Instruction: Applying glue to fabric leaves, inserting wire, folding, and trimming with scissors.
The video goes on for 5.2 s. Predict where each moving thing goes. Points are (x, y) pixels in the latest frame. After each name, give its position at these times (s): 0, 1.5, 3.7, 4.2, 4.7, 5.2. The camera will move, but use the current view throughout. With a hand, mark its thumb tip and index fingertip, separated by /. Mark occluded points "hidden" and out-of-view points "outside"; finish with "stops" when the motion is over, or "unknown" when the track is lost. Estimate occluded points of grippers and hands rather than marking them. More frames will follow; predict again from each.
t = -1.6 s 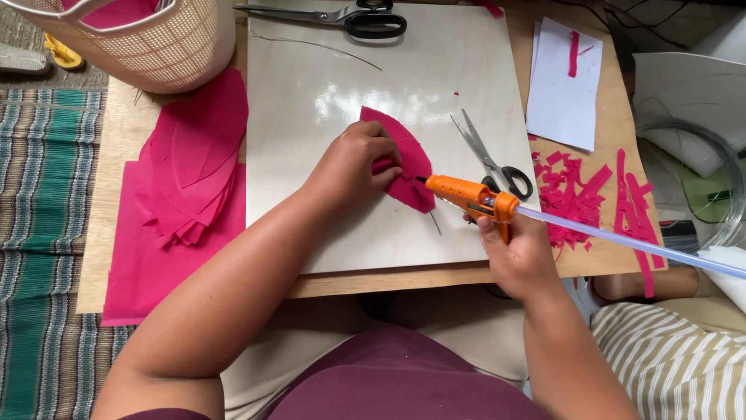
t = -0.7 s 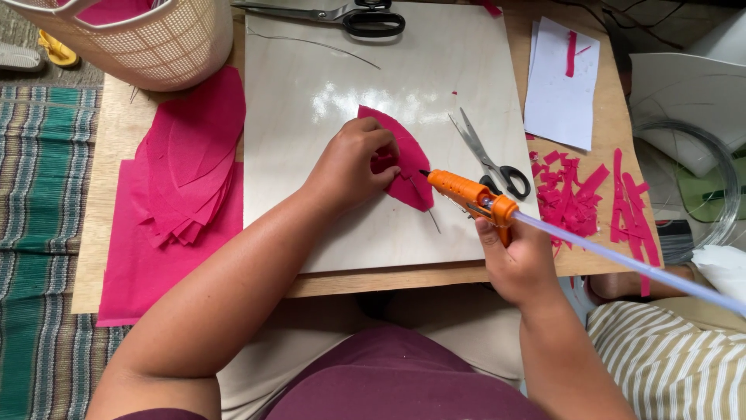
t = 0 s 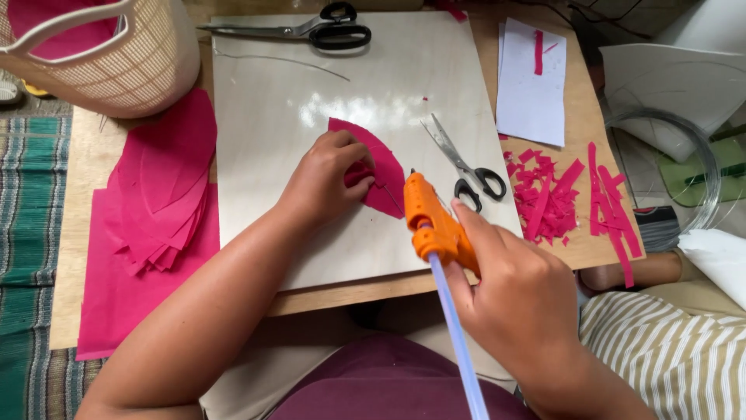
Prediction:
orange hot glue gun: (434, 224) (448, 225) hidden hidden (375, 342) (527, 202)
right hand: (448, 254)/(460, 203) (468, 255)/(475, 216) unknown

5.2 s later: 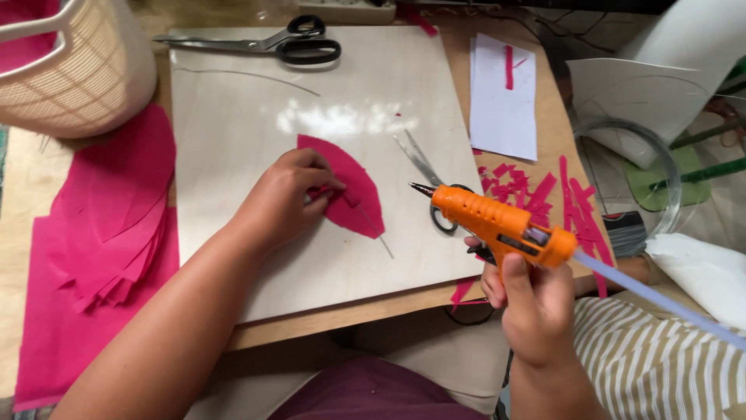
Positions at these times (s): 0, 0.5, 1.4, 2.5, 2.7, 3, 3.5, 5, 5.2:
orange hot glue gun: (499, 225) (427, 216) (417, 220) (418, 224) (418, 225) (423, 223) (422, 227) (428, 231) (427, 238)
right hand: (514, 253)/(492, 231) (435, 225)/(430, 263) (427, 230)/(426, 243) (431, 242)/(438, 255) (432, 245)/(441, 259) (433, 243)/(443, 262) (434, 246)/(445, 268) (442, 252)/(449, 258) (441, 259)/(447, 262)

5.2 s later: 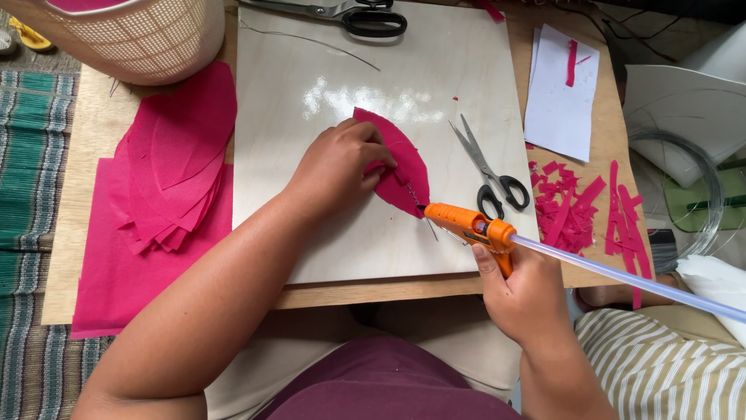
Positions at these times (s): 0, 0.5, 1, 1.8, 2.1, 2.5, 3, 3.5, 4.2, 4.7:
orange hot glue gun: (472, 225) (473, 224) (495, 200) (484, 182) (482, 181) (482, 181) (480, 182) (510, 171) (575, 107) (580, 122)
pink fabric leaf with wire stem: (397, 161) (397, 160) (396, 162) (395, 161) (398, 160) (399, 161) (398, 162) (397, 161) (387, 152) (375, 162)
left hand: (376, 171)/(389, 167) (376, 170)/(387, 166) (369, 169)/(383, 150) (369, 203)/(402, 191) (371, 212)/(408, 196) (371, 215)/(410, 198) (377, 218)/(419, 193) (374, 220)/(418, 194) (378, 194)/(402, 152) (367, 237)/(394, 218)
right hand: (486, 247)/(488, 252) (487, 247)/(491, 248) (497, 231)/(516, 195) (491, 211)/(503, 181) (486, 208)/(499, 178) (488, 208)/(501, 180) (486, 209)/(499, 181) (509, 205)/(528, 175) (580, 138)/(595, 114) (571, 165)/(648, 98)

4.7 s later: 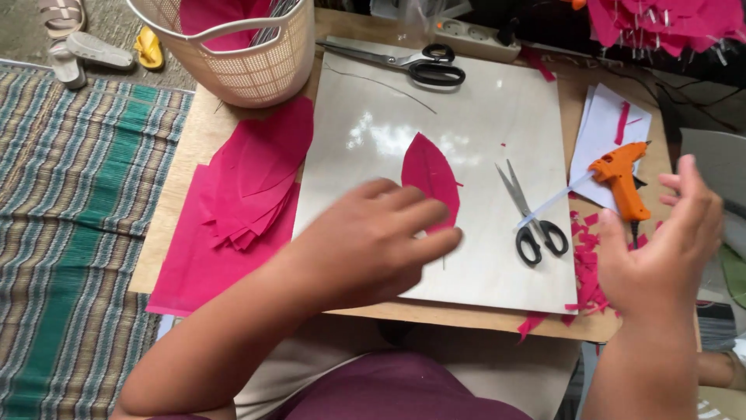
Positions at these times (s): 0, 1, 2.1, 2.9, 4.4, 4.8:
rectangular pink fabric sheet: (204, 259) (189, 258) (375, 250) (448, 242) (371, 196) (374, 203)
left hand: (411, 253)/(439, 239) (114, 253)/(77, 199) (311, 238)/(259, 202) (376, 265)/(379, 207) (371, 142)/(385, 141) (372, 143)/(383, 141)
right hand: (609, 215)/(688, 161) (497, 289)/(507, 252) (434, 278)/(449, 205) (506, 246)/(573, 188) (425, 264)/(420, 261) (427, 266)/(420, 266)

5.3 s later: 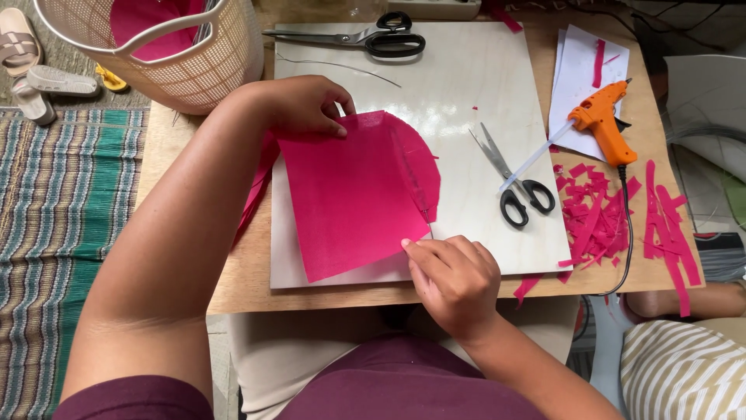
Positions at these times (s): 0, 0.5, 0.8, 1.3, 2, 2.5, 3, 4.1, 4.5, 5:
rectangular pink fabric sheet: (353, 196) (353, 213) (392, 255) (411, 223) (427, 235) (435, 232) (416, 209) (340, 247) (339, 244) (340, 252)
left hand: (342, 132)/(350, 129) (365, 147)/(390, 140) (408, 208)/(436, 217) (367, 201)/(348, 192) (347, 208)/(362, 221) (379, 229)/(380, 198) (351, 208)/(346, 169) (306, 256)/(295, 247) (305, 277)/(298, 249) (310, 289)/(298, 257)
right hand: (424, 245)/(407, 246) (434, 230)/(434, 229) (467, 211)/(477, 209) (480, 225)/(489, 207) (499, 218)/(509, 214) (509, 209)/(518, 205) (469, 274)/(495, 285) (371, 275)/(368, 267) (374, 269)/(374, 266) (379, 279)/(376, 271)

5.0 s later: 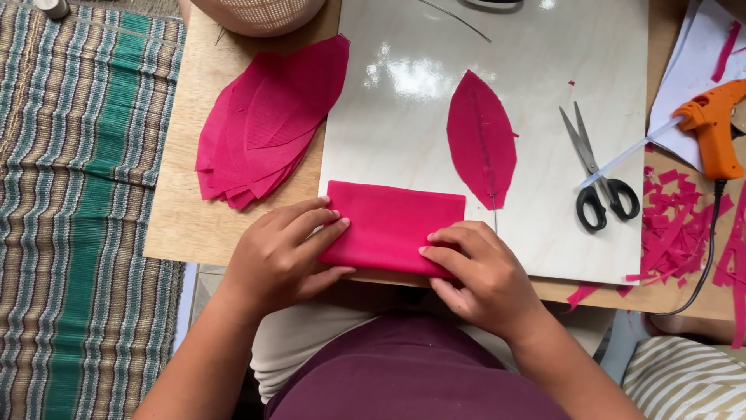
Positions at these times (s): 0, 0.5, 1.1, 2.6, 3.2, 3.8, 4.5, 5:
rectangular pink fabric sheet: (392, 228) (392, 225) (398, 214) (399, 212) (411, 213) (423, 215) (411, 214) (423, 217)
left hand: (353, 262)/(346, 226) (340, 253)/(340, 224) (339, 222)/(338, 224) (348, 208)/(342, 214) (375, 230)/(399, 214) (396, 224)/(412, 211) (362, 216)/(385, 217) (402, 222)/(401, 191)
right hand: (429, 264)/(429, 255) (432, 258)/(429, 247) (453, 233)/(485, 187) (444, 215)/(459, 202) (446, 218)/(459, 200) (443, 219)/(455, 205) (448, 223)/(456, 205) (451, 231)/(456, 209)

